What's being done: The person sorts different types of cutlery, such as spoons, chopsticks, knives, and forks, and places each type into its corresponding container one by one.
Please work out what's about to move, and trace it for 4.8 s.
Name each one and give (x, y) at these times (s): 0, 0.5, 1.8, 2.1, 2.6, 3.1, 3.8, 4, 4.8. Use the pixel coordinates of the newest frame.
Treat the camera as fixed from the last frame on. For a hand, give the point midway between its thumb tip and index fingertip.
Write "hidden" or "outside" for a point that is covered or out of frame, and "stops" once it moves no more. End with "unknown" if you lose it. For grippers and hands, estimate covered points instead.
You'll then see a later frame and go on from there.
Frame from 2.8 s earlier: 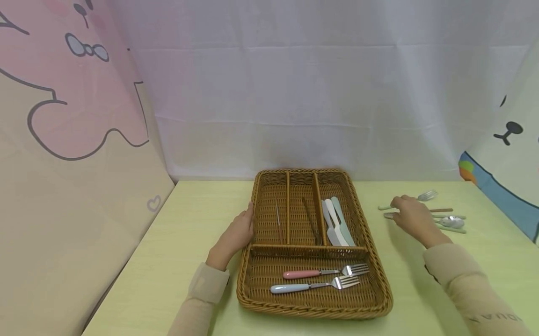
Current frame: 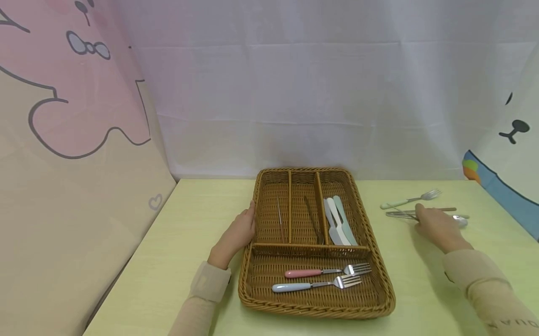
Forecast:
green-handled metal chopstick: (418, 220) (396, 207) (336, 198) (323, 199) (305, 201) (291, 204) (284, 207) (283, 207) (279, 214)
right hand: (420, 224) (403, 213) (339, 202) (324, 205) (305, 207) (291, 210) (287, 216) (285, 219) (278, 231)

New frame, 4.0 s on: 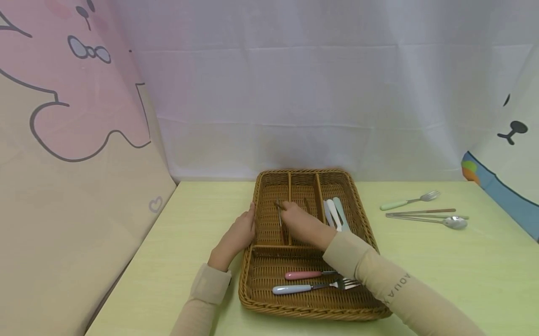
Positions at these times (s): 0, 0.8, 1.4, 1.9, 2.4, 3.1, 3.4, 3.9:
green-handled metal chopstick: (283, 209) (279, 216) (277, 220) stops
right hand: (285, 220) (279, 233) (277, 237) (281, 232) (292, 218) (323, 204) (341, 201) (370, 201)

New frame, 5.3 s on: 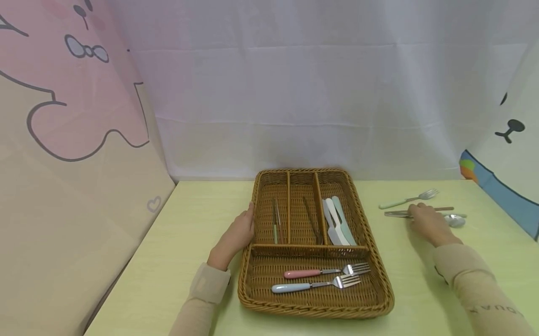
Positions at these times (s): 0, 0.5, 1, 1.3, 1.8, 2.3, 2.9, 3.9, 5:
silver metal spoon: (430, 218) (428, 220) (429, 224) (431, 227) (422, 227) (409, 214) (397, 206) (356, 206) (319, 212)
right hand: (412, 220) (411, 220) (410, 222) (410, 226) (410, 226) (405, 218) (392, 209) (348, 202) (310, 204)

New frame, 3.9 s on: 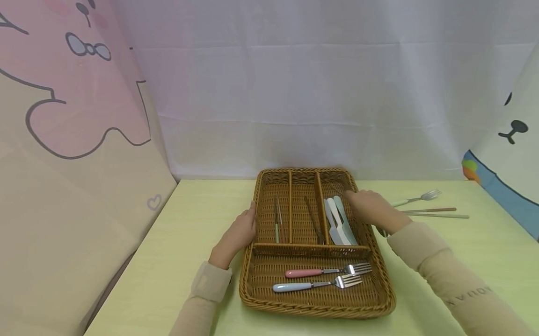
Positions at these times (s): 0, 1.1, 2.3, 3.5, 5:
silver metal spoon: (358, 206) (321, 212) (309, 216) (307, 220) (306, 220)
right hand: (349, 202) (312, 204) (311, 228) (306, 217) (370, 199)

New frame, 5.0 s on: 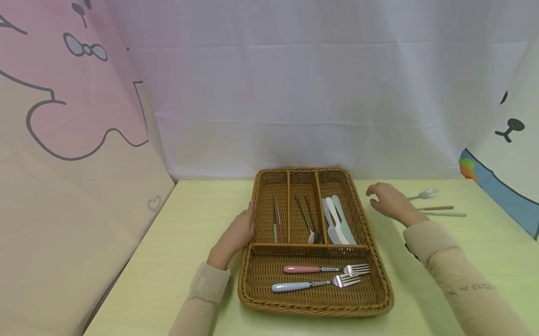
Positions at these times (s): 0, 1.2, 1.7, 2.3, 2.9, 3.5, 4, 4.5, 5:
green-handled metal chopstick: (429, 214) (430, 214) (432, 217) (438, 223) (440, 226) (420, 220) (406, 214) (391, 207) (369, 202)
right hand: (368, 199) (412, 215) (416, 220) (412, 223) (413, 219) (405, 213) (400, 211) (387, 206) (367, 201)

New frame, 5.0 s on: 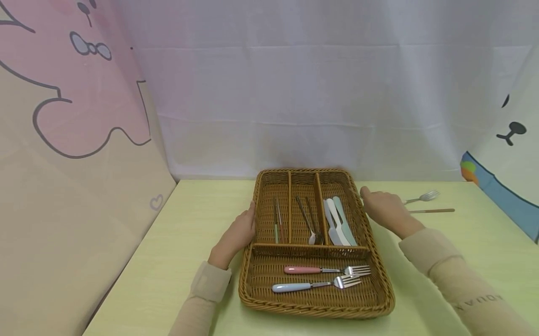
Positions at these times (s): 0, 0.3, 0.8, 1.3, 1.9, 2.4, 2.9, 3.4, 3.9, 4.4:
green-handled metal chopstick: (371, 203) (354, 200) (328, 200) (312, 200) (294, 199) (282, 200) (277, 204) (272, 208) (270, 212) (265, 223)
right hand: (368, 202) (353, 201) (326, 204) (310, 204) (293, 208) (282, 213) (278, 210) (274, 217) (272, 224) (273, 222)

